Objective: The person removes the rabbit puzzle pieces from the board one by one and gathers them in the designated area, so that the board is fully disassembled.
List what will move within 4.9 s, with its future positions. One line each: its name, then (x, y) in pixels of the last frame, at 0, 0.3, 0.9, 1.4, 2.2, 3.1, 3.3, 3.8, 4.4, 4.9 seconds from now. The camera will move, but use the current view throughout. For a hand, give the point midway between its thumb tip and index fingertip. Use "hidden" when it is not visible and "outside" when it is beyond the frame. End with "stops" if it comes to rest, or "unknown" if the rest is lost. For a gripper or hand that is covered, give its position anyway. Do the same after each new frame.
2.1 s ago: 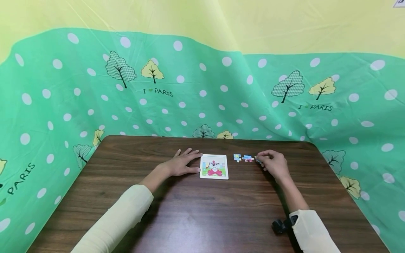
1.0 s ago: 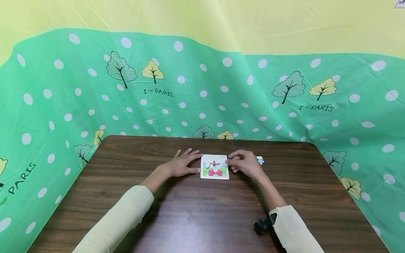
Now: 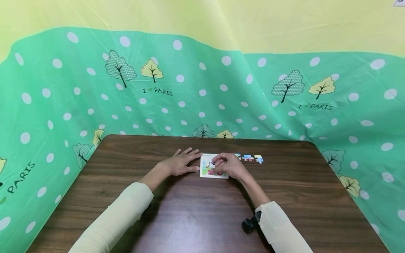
puzzle piece with orange carrot: (207, 164) (207, 164) (207, 164) (207, 164) (208, 164) (210, 164) (211, 165) (210, 164) (209, 165) (220, 163)
right hand: (218, 168) (216, 168) (214, 168) (215, 168) (214, 167) (216, 165) (217, 166) (215, 167) (217, 165) (227, 163)

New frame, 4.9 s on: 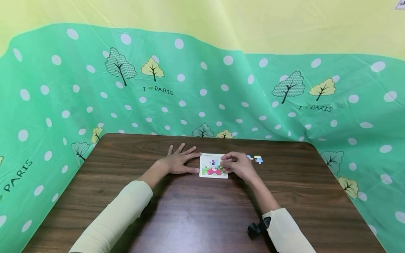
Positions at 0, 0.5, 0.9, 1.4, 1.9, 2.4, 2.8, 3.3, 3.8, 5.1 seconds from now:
puzzle piece with orange carrot: (220, 163) (232, 165) (237, 167) stops
right hand: (227, 163) (240, 164) (245, 166) (247, 166) (248, 166) (241, 166) (231, 167) (223, 167) stops

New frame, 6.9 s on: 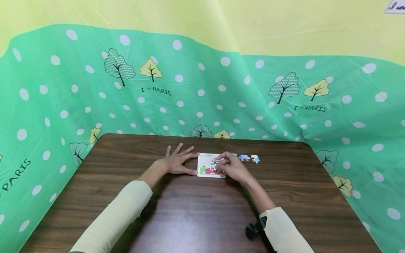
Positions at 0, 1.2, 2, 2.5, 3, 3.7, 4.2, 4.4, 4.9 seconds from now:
puzzle piece with rabbit face: (217, 162) (244, 161) (246, 165) stops
right hand: (223, 164) (250, 163) (255, 167) (256, 167) (252, 166) (232, 170) (227, 169) stops

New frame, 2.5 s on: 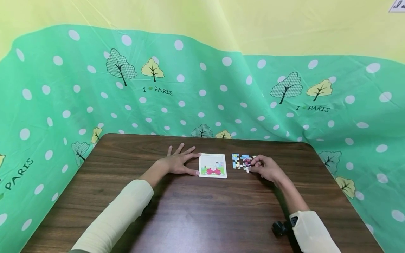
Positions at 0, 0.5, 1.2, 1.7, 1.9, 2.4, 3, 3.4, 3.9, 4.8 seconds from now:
pale blue and white edge puzzle piece: (220, 164) (220, 164) (220, 164) (220, 164) (220, 164) (220, 164) (220, 164) (220, 164) (219, 165) (234, 163)
right hand: (258, 168) (253, 167) (233, 171) (228, 170) (227, 169) (227, 169) (227, 169) (227, 169) (226, 169) (243, 161)

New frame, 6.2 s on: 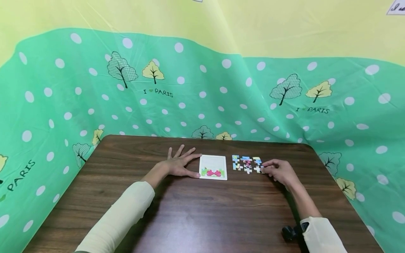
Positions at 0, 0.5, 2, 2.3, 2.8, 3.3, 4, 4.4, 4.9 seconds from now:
green corner puzzle piece: (204, 173) (204, 173) (204, 173) (204, 173) (204, 173) (204, 173) (205, 172) (205, 183) (204, 185)
right hand: (269, 169) (270, 168) (223, 170) (220, 170) (218, 172) stops

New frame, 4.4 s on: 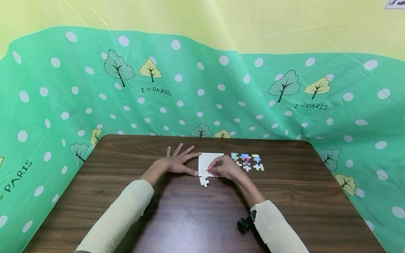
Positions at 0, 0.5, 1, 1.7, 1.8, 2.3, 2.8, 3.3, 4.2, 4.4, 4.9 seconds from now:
green corner puzzle piece: (204, 181) (204, 184) (204, 184) (204, 184) (204, 184) (206, 188) (211, 186) (226, 186) (238, 174) stops
right hand: (217, 173) (216, 173) (215, 180) (212, 187) (212, 187) (215, 191) (222, 188) (236, 185) (248, 173) (248, 171) (247, 170)

